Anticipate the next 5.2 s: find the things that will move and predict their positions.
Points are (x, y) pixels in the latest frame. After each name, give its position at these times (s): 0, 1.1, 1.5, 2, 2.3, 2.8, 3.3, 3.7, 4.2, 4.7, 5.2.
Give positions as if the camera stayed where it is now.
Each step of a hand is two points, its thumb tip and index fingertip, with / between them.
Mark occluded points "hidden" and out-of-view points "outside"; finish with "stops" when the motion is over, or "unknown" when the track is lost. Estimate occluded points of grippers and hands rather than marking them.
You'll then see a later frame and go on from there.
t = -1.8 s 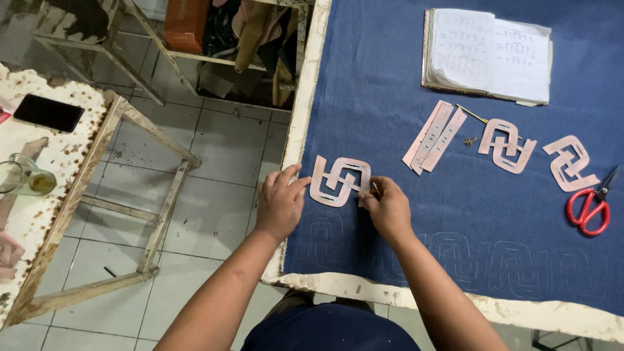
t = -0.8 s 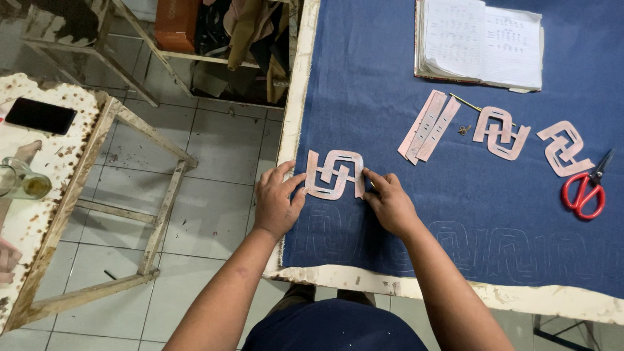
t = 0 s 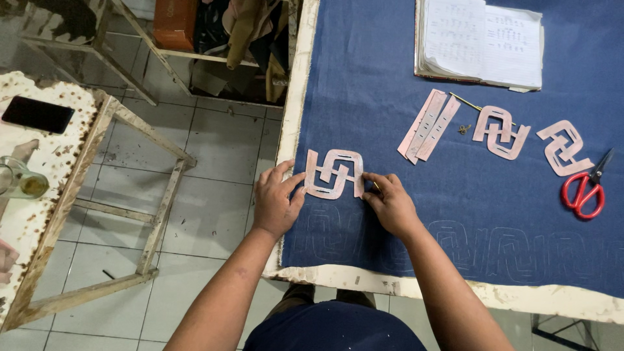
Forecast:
thin gold marking pen: (375, 184) (375, 186) (375, 187) (376, 187) (362, 157) (315, 165) (321, 141) (324, 139) (334, 148) (336, 167) (346, 181)
left hand: (305, 190)/(304, 176) (305, 191)/(304, 177) (304, 192)/(303, 177) (318, 191)/(317, 177) (327, 193)/(320, 180) (335, 208)/(330, 202) (333, 194)/(327, 184) (322, 189)/(327, 181) (319, 194)/(326, 183) (324, 195)/(317, 176) (324, 195)/(318, 169)
right hand: (365, 195)/(365, 175) (365, 194)/(365, 174) (365, 195)/(365, 175) (365, 196)/(364, 174) (359, 161)/(356, 155) (301, 175)/(304, 176) (303, 142)/(305, 142) (306, 139)/(306, 139) (322, 147)/(323, 146) (323, 165)/(323, 162) (336, 180)/(338, 178)

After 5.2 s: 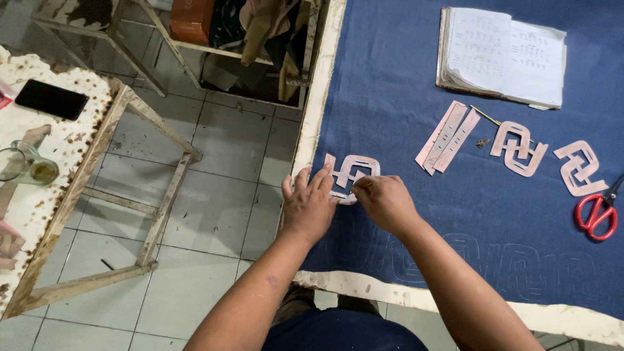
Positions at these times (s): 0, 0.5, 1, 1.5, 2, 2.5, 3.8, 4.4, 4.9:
thin gold marking pen: (360, 187) (374, 169) (372, 165) (377, 179) (374, 194) (355, 201) (348, 170) (354, 154) (381, 158)
left hand: (336, 200)/(332, 173) (333, 198)/(343, 180) (332, 198)/(342, 180) (333, 199)/(342, 182) (336, 201)/(331, 183) (331, 213)/(329, 184) (328, 188)/(330, 185) (346, 193)/(359, 183) (347, 203)/(370, 188)
right hand: (350, 186)/(352, 184) (359, 167)/(361, 165) (360, 162)/(361, 160) (366, 175)/(366, 173) (365, 193)/(365, 188) (346, 202)/(347, 199) (339, 165)/(338, 164) (345, 151)/(344, 147) (375, 156)/(372, 153)

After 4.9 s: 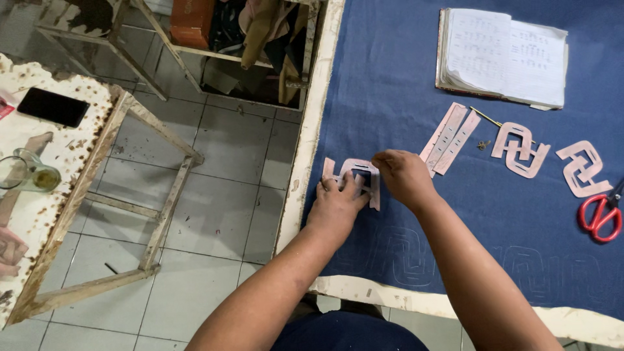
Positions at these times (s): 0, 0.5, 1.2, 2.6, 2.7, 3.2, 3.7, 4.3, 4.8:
thin gold marking pen: (381, 161) (390, 177) (392, 212) (387, 186) (387, 185) (383, 170) (356, 175) (359, 189) (353, 191)
left hand: (347, 206)/(370, 191) (346, 210)/(369, 191) (343, 208)/(366, 190) (339, 203)/(350, 179) (335, 204)/(347, 183) (337, 201)/(348, 184) (332, 197)/(340, 187) (328, 195)/(336, 171) (327, 193)/(338, 173)
right hand: (374, 159)/(372, 155) (383, 177)/(382, 172) (386, 212)/(386, 207) (379, 186)/(377, 182) (379, 186)/(378, 182) (374, 170)/(376, 167) (350, 173)/(351, 170) (353, 188)/(353, 184) (348, 191)/(346, 186)

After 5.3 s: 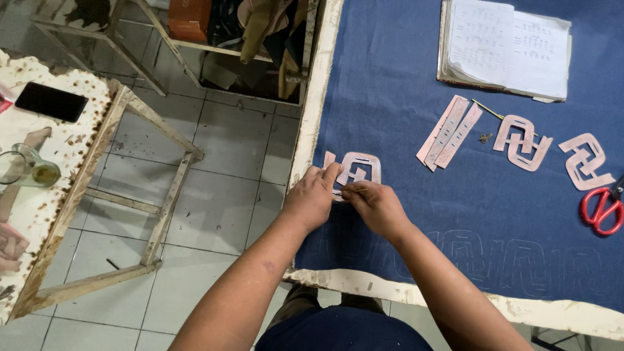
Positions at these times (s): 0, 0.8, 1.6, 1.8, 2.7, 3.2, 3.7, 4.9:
pink interlocking-loop paper template: (351, 176) (352, 178) (360, 189) (452, 176) (410, 183) (402, 186) stops
thin gold marking pen: (351, 193) (370, 159) (386, 167) (466, 191) (443, 205) (439, 203) (436, 202) (438, 193)
left hand: (325, 191)/(337, 168) (332, 191)/(347, 175) (328, 197)/(335, 176) (382, 211)/(393, 196) (372, 189)/(373, 166) (374, 208)/(375, 186) stops
right hand: (345, 195)/(342, 189) (364, 156)/(360, 154) (375, 176)/(383, 172) (460, 185)/(459, 188) (433, 205)/(430, 203) (425, 207)/(425, 194) (425, 209)/(423, 193) (424, 205)/(426, 169)

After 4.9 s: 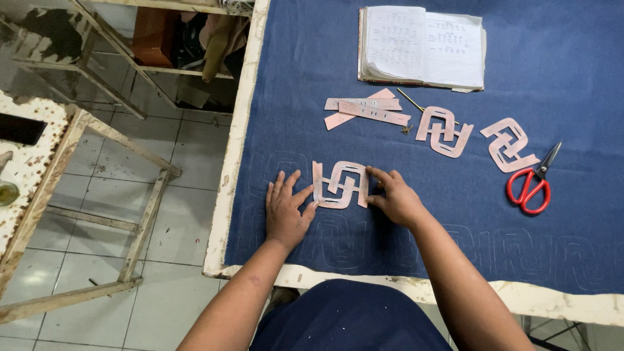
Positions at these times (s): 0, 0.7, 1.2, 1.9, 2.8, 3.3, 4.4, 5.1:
thin gold marking pen: (379, 186) (378, 186) (364, 171) (320, 166) (326, 155) (340, 163) (356, 186) (361, 175)
left hand: (316, 203)/(314, 185) (317, 203)/(315, 186) (322, 209)/(321, 188) (331, 217)/(321, 192) (320, 199)/(326, 193) (324, 201)/(322, 196) (323, 203)/(322, 194) (320, 198)/(333, 189)
right hand: (366, 199)/(367, 165) (366, 200)/(367, 165) (356, 172)/(360, 165) (311, 177)/(312, 178) (316, 154)/(315, 154) (331, 162)/(329, 159) (349, 188)/(351, 187) (352, 173)/(354, 171)

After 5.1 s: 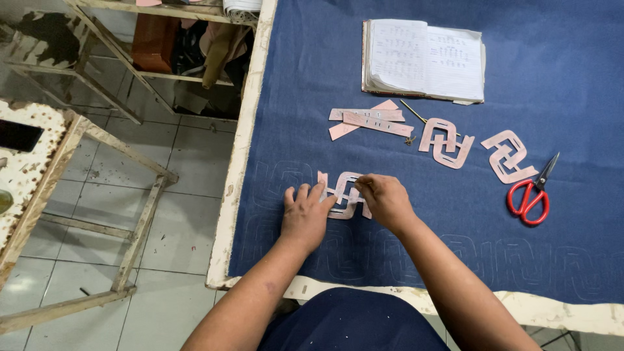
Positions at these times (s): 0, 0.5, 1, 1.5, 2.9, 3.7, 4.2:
thin gold marking pen: (364, 184) (370, 188) (375, 196) (361, 214) (347, 191) (345, 180) (361, 167)
left hand: (323, 207)/(335, 198) (321, 209)/(335, 197) (323, 210)/(335, 197) (326, 211)/(329, 193) (327, 213)/(324, 202) (334, 209)/(337, 198) (341, 214)/(356, 200)
right hand: (356, 183)/(356, 181) (361, 187)/(363, 185) (367, 197)/(367, 194) (356, 218)/(355, 215) (339, 190)/(340, 189) (339, 182)/(339, 179) (352, 168)/(352, 164)

